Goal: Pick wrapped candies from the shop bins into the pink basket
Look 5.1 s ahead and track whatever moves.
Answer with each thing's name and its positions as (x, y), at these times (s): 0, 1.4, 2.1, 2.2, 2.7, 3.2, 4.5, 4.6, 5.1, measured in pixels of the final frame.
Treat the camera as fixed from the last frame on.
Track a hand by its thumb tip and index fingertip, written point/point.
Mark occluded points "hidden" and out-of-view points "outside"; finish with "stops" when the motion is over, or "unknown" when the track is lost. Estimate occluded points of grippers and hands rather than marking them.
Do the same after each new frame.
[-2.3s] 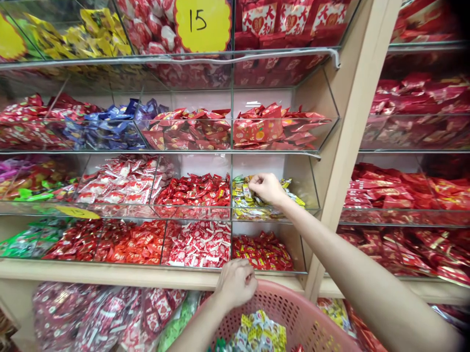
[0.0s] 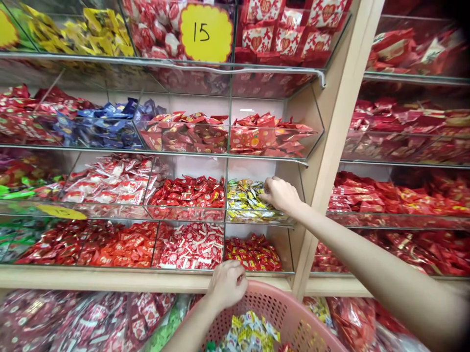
pink plastic basket: (263, 323) outside (265, 351) (264, 344) (266, 328) (266, 330) outside outside (268, 334)
yellow and white wrapped candy: (261, 193) (268, 303) (254, 316) hidden hidden hidden hidden hidden hidden
yellow and white wrapped candy: hidden hidden hidden hidden hidden (262, 193) (252, 309) (251, 313) hidden
right hand: (263, 195)/(267, 190) (276, 295)/(277, 305) (259, 306)/(260, 311) (254, 299)/(258, 305) (263, 192)/(264, 191) (267, 193)/(266, 193) (255, 306)/(256, 314) (254, 310)/(255, 318) (272, 237)/(270, 236)

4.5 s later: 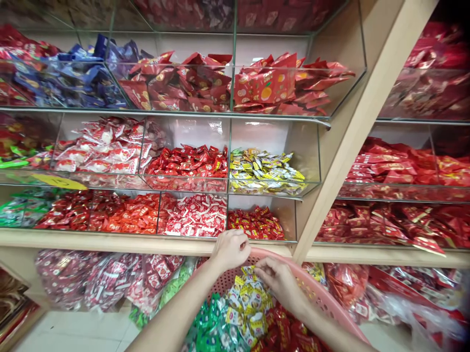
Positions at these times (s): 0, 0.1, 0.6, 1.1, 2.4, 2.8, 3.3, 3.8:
pink plastic basket: (266, 311) (265, 308) (267, 291) (261, 283) (270, 313) (266, 317) (266, 311) (270, 297)
yellow and white wrapped candy: hidden hidden hidden (264, 174) (265, 253) (255, 279) (257, 278) hidden
right hand: (256, 269)/(256, 275) (254, 272)/(255, 278) (278, 207)/(275, 207) (266, 177)/(268, 174) (273, 246)/(274, 256) (261, 276)/(264, 287) (262, 277)/(265, 285) (269, 173)/(269, 174)

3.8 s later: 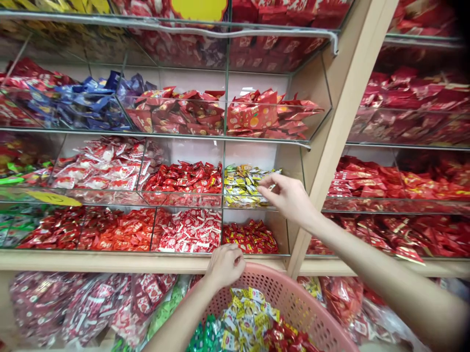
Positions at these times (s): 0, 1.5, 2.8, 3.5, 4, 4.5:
pink plastic basket: (266, 315) (264, 311) (269, 343) (269, 345) (266, 321) (264, 311)
yellow and white wrapped candy: hidden (248, 187) (252, 295) (255, 296) hidden hidden
right hand: (260, 189)/(261, 190) (250, 192)/(254, 190) (262, 295)/(272, 307) (271, 323)/(275, 326) (263, 266)/(271, 266) (269, 182)/(267, 181)

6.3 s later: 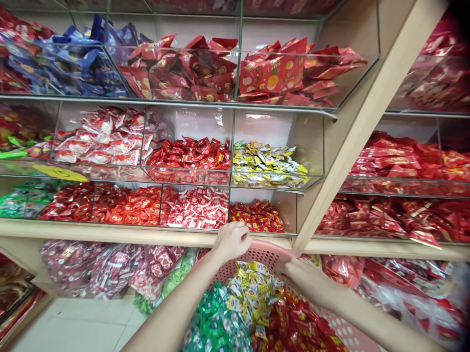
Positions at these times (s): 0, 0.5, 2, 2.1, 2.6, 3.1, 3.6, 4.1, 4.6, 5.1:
pink plastic basket: (270, 305) (270, 298) (271, 288) (272, 291) (277, 321) (272, 337) (268, 325) (263, 307) (262, 284) (260, 282)
yellow and white wrapped candy: hidden hidden (268, 153) (270, 151) (278, 142) (254, 261) (251, 263) (246, 260) hidden hidden
left hand: (247, 235)/(248, 241) (247, 234)/(248, 240) (244, 234)/(246, 240) (243, 233)/(246, 240) (237, 232)/(241, 238) (237, 232)/(236, 239) stops
right hand: (284, 272)/(284, 281) (279, 249)/(280, 256) (273, 155)/(272, 156) (276, 152)/(273, 154) (285, 141)/(285, 144) (262, 255)/(260, 260) (256, 260)/(257, 266) (252, 261)/(253, 266) (264, 173)/(268, 180) (252, 150)/(255, 151)

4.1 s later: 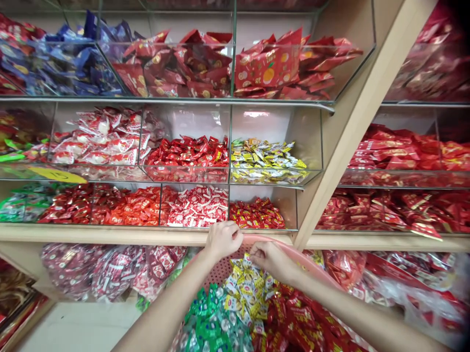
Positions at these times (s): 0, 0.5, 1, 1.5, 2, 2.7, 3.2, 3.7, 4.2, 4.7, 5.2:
pink plastic basket: (266, 303) (264, 280) (262, 279) (263, 281) (270, 303) (268, 296) (267, 282) (265, 275) (265, 280) (267, 283) (274, 310)
yellow and white wrapped candy: hidden hidden hidden (258, 140) (267, 247) hidden hidden hidden hidden hidden hidden
yellow and white wrapped candy: hidden hidden hidden hidden hidden hidden hidden hidden hidden (262, 154) (268, 133)
right hand: (253, 258)/(255, 263) (263, 168)/(266, 176) (250, 147)/(253, 148) (262, 136)/(260, 140) (264, 235)/(266, 242) (262, 249)/(262, 257) (272, 161)/(269, 167) (257, 156)/(259, 154) (260, 156)/(258, 153) (267, 149)/(265, 150) (269, 131)/(267, 134)

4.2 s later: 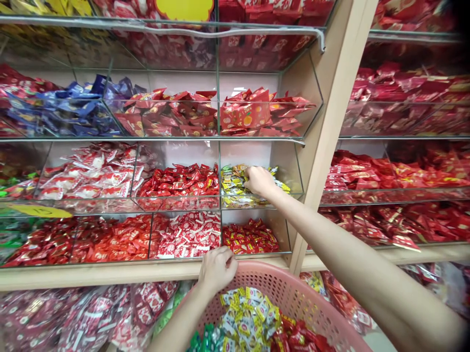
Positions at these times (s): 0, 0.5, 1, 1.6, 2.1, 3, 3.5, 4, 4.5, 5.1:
pink plastic basket: (264, 315) (266, 319) outside (268, 351) (262, 329) (256, 298) (258, 301) (266, 321) (266, 333) (262, 320)
yellow and white wrapped candy: hidden (251, 180) (253, 162) (253, 295) hidden hidden hidden hidden hidden hidden
yellow and white wrapped candy: hidden hidden hidden hidden hidden hidden (226, 180) (253, 182) (253, 292) hidden
right hand: (249, 182)/(247, 179) (254, 176)/(253, 176) (254, 162)/(253, 164) (261, 293)/(263, 303) (252, 275)/(256, 282) (228, 192)/(228, 185) (228, 181)/(227, 183) (256, 185)/(257, 187) (258, 288)/(260, 296) (256, 273)/(256, 280)

